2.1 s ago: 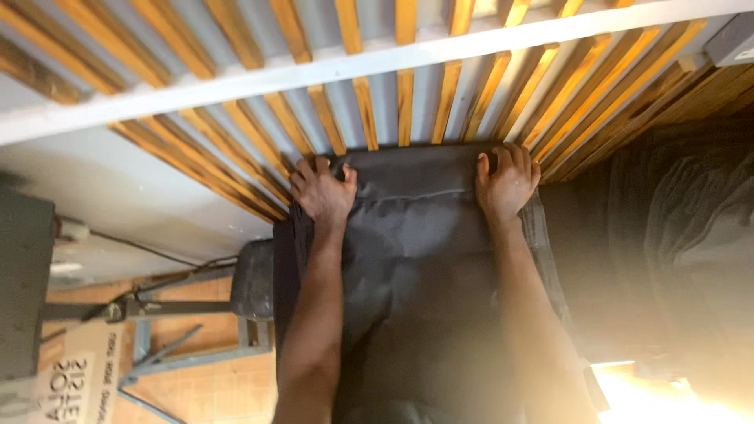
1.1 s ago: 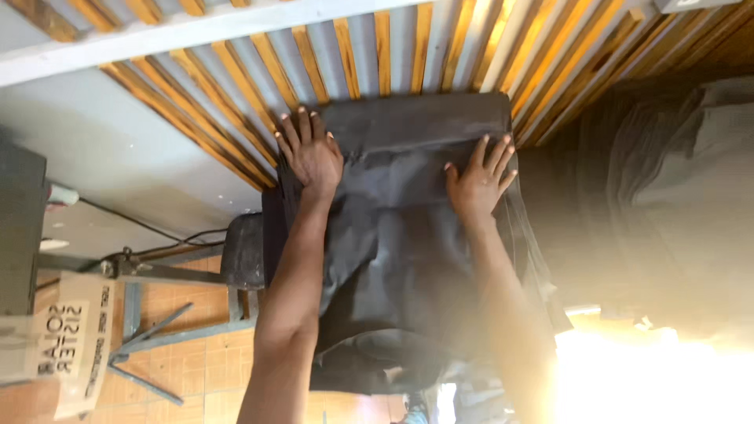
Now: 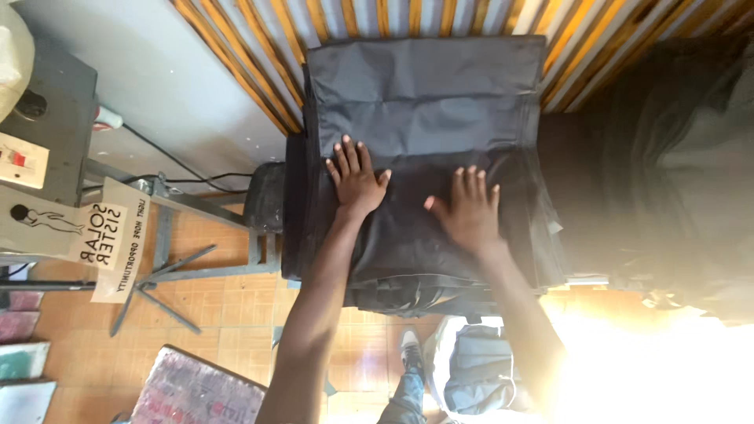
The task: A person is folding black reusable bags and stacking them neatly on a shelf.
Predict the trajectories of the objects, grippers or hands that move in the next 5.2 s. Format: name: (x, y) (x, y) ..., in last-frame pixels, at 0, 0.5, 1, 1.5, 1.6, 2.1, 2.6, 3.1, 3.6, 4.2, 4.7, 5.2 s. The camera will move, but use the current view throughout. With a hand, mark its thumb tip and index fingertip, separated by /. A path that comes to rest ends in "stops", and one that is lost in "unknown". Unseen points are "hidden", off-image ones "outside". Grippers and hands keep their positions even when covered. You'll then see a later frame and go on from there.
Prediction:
black reusable bag: (424, 159) (424, 159) (424, 159) (424, 159) (424, 159) (424, 159) (424, 159) (417, 155) (419, 159) (436, 177) (431, 183) (431, 183)
left hand: (392, 176)/(363, 148) (414, 247)/(400, 217) (419, 255)/(382, 231) (421, 251)/(384, 228) (433, 260)/(400, 233) (517, 305)/(519, 254) (520, 264)/(519, 234) (473, 216)/(470, 201) (483, 219)/(476, 210) (521, 274)/(520, 243) (414, 246)/(384, 217) (405, 249)/(382, 228)
right hand: (427, 198)/(459, 170) (417, 241)/(446, 210) (471, 242)/(508, 218) (475, 238)/(508, 215) (491, 237)/(517, 218) (555, 236)/(557, 218) (549, 236)/(549, 217) (546, 244)/(549, 228) (557, 267)/(557, 263) (570, 266)/(556, 270) (494, 258)/(525, 238) (495, 264)/(521, 242)

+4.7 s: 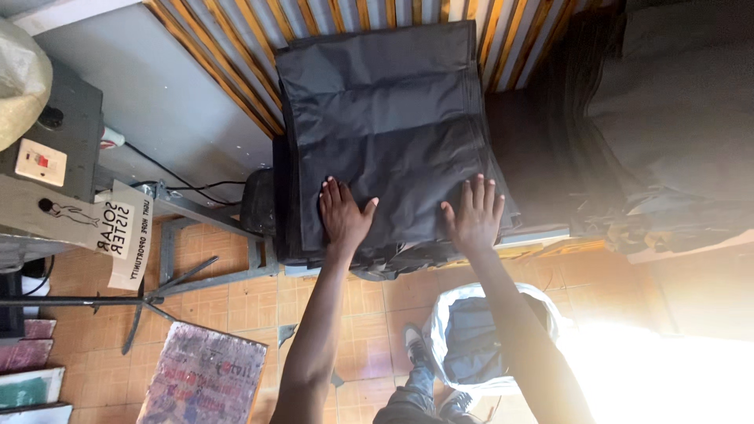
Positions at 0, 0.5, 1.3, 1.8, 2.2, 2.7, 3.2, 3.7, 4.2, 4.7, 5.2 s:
left hand: (377, 203)/(348, 181) (370, 208)/(349, 192) (433, 246)/(411, 229) (483, 316)/(486, 313) (495, 330)/(495, 327) (477, 328)/(476, 319) (479, 328)/(477, 325) (472, 317)/(474, 318) (474, 329)/(483, 316) (482, 336)/(484, 330) (488, 339)/(482, 344)
right hand: (442, 202)/(467, 184) (445, 210)/(465, 189) (450, 211)/(467, 190) (498, 318)/(496, 305) (514, 335)/(522, 344) (494, 335)/(493, 330) (502, 336)/(498, 319) (493, 315)/(497, 311) (483, 303)/(489, 305) (499, 331)/(496, 317) (497, 341)/(509, 328)

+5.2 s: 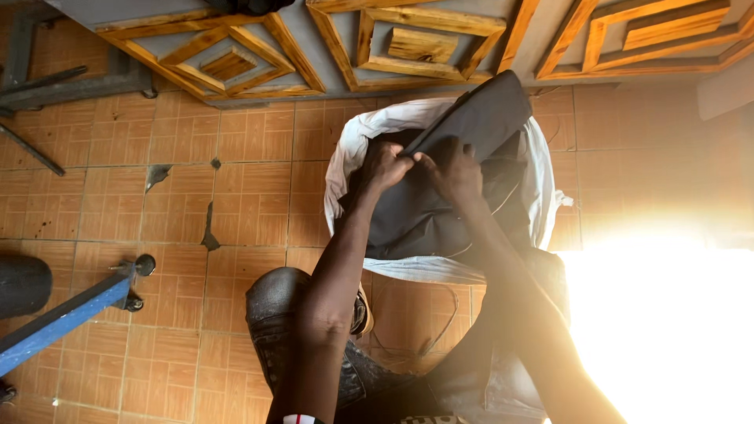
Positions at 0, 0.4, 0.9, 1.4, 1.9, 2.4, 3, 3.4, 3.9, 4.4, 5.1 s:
black reusable bag: (445, 147) (419, 133) (415, 184) (420, 181) (428, 167) (417, 185) (422, 178) (425, 166) (422, 171) (421, 152) outside
left hand: (412, 161)/(401, 171) (395, 153)/(401, 156) (439, 209)/(434, 211) (404, 192)/(414, 171) (412, 125)/(406, 135) (415, 153)/(407, 148) (398, 164)/(421, 124) (399, 103)/(393, 93) (415, 156)/(404, 110) (398, 135)/(388, 65) outside
right hand: (420, 154)/(454, 143) (385, 151)/(413, 120) (407, 189)/(408, 180) (442, 187)/(442, 180) (432, 176)/(439, 130) (428, 152)/(439, 147) (426, 124)/(436, 130) (439, 125)/(448, 90) (449, 145)/(443, 104) (440, 119)/(437, 54) outside

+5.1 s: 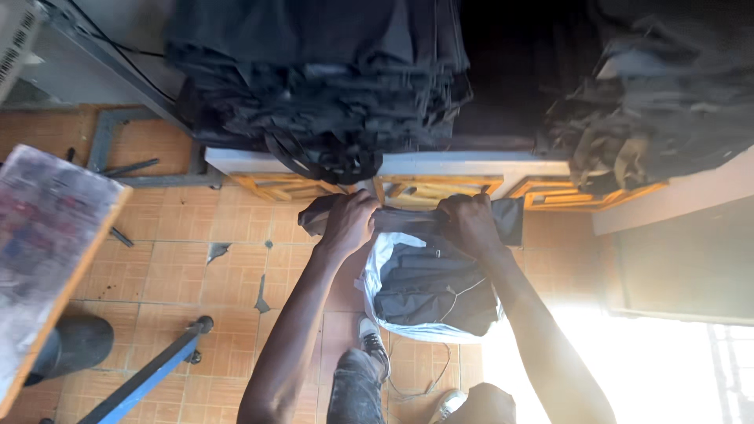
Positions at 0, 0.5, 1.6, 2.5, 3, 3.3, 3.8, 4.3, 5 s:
black reusable bag: (412, 224) (393, 170) (298, 9) outside (342, 7) (334, 13) stops
left hand: (371, 220)/(378, 209) (279, 110)/(265, 101) outside outside outside outside outside outside outside
right hand: (450, 219)/(442, 218) (427, 98)/(425, 96) outside outside outside outside outside outside outside

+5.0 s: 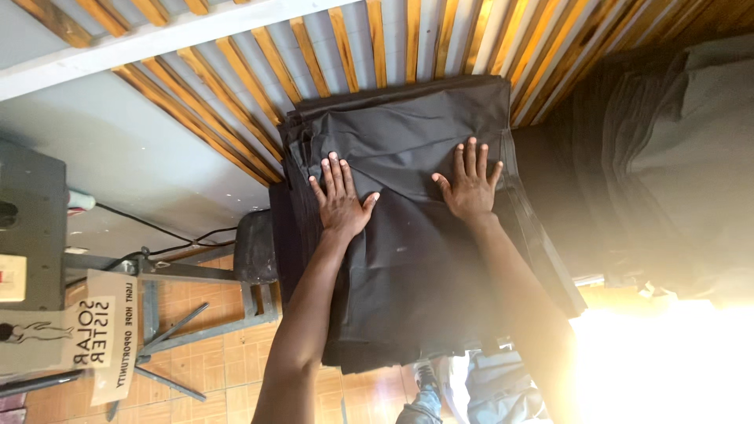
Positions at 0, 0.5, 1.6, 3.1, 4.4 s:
left hand: (377, 197)/(343, 164) (403, 256)/(376, 225) (459, 331)/(425, 304) outside (504, 385)/(502, 368)
right hand: (431, 180)/(458, 152) (416, 258)/(442, 227) (473, 334)/(486, 293) outside/(604, 419) (524, 371)/(519, 359)

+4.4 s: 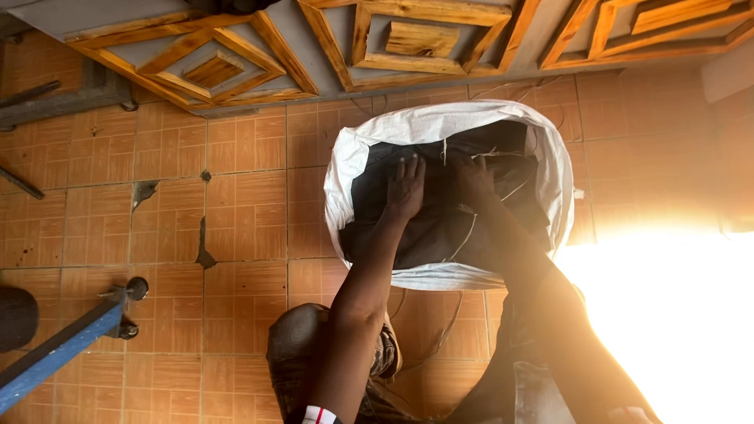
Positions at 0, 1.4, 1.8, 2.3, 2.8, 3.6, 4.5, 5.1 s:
black reusable bag: (442, 186) (400, 194) (407, 191) (428, 189) (434, 185) (432, 182) (430, 149) (429, 147)
left hand: (420, 191)/(421, 163) (370, 185)/(364, 168) (373, 158)/(367, 165) (392, 166)/(379, 176) (420, 146)/(416, 139) (417, 126)/(417, 118) (373, 100)/(380, 85) (386, 157)/(381, 46)
right hand: (460, 179)/(458, 160) (450, 171)/(453, 153) (459, 214)/(447, 171) (485, 155)/(487, 159) (498, 138)/(485, 133) (434, 141)/(446, 128) (451, 122)/(445, 75) (437, 60)/(472, 65)

